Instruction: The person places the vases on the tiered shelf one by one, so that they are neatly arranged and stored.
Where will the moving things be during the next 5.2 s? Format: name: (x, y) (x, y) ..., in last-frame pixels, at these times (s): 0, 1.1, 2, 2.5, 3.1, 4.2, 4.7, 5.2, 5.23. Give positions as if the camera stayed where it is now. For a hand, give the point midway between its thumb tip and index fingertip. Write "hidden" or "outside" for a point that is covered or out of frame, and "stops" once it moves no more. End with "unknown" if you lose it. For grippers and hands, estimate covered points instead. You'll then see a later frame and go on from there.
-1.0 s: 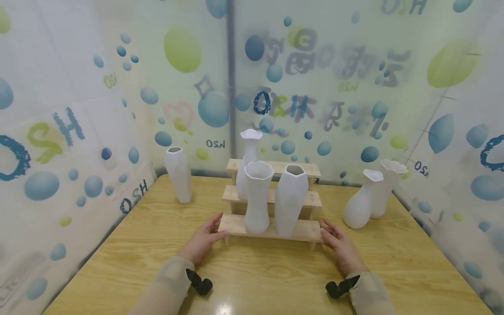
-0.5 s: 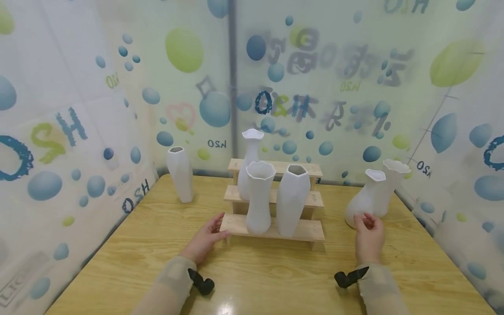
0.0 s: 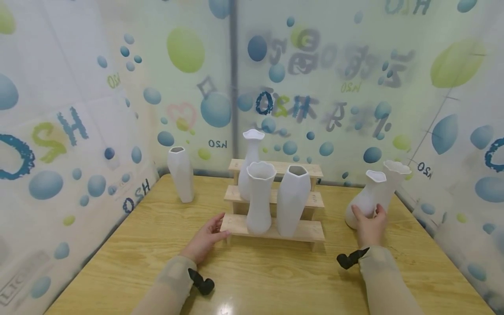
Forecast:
white bulbous narrow-neck vase: (365, 201) (364, 201) (361, 198) (360, 192) (357, 180) (327, 172) (320, 172) (315, 171) (315, 171)
right hand: (364, 205) (358, 206) (356, 202) (356, 196) (352, 185) (320, 177) (314, 179) (308, 177) (308, 177)

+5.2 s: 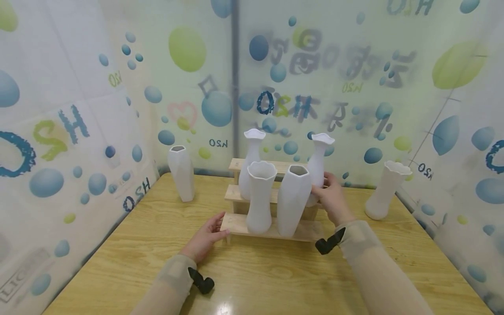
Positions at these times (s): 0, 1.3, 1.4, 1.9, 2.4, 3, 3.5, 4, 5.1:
right hand: (309, 177) (305, 177) (305, 177) (307, 175) (307, 176) (341, 178) (385, 188) (396, 193) (381, 192)

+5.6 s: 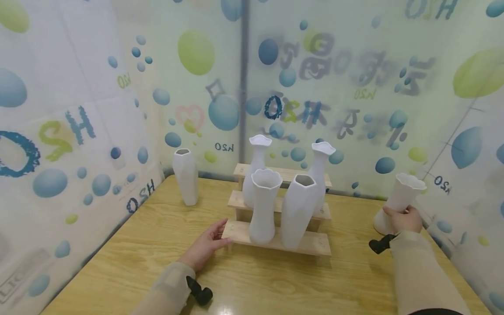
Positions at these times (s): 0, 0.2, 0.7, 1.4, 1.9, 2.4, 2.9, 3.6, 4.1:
white scalloped-rim vase: (398, 202) (397, 203) (392, 197) (383, 174) (369, 156) (353, 140) (339, 140) (329, 140) (326, 140)
right hand: (390, 206) (389, 205) (380, 199) (373, 176) (359, 158) (344, 144) (330, 143) (324, 146) (321, 146)

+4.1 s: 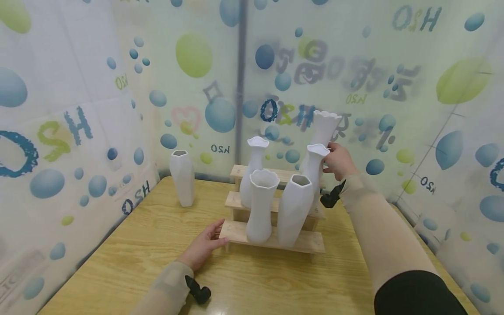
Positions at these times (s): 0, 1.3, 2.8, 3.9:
right hand: (315, 147) (309, 149) (333, 210) (315, 239)

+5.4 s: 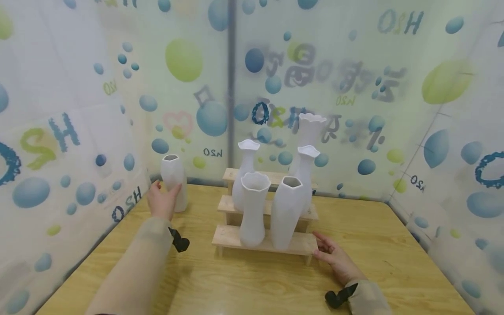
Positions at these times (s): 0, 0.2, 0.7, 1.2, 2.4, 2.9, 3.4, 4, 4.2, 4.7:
white faceted vase: (175, 183) (174, 183) (174, 182) (174, 183) (182, 179) (189, 166) (202, 154) (211, 143) (216, 142) (226, 140)
left hand: (163, 182) (165, 177) (169, 177) (170, 177) (178, 173) (186, 160) (199, 148) (207, 136) (212, 135) (224, 134)

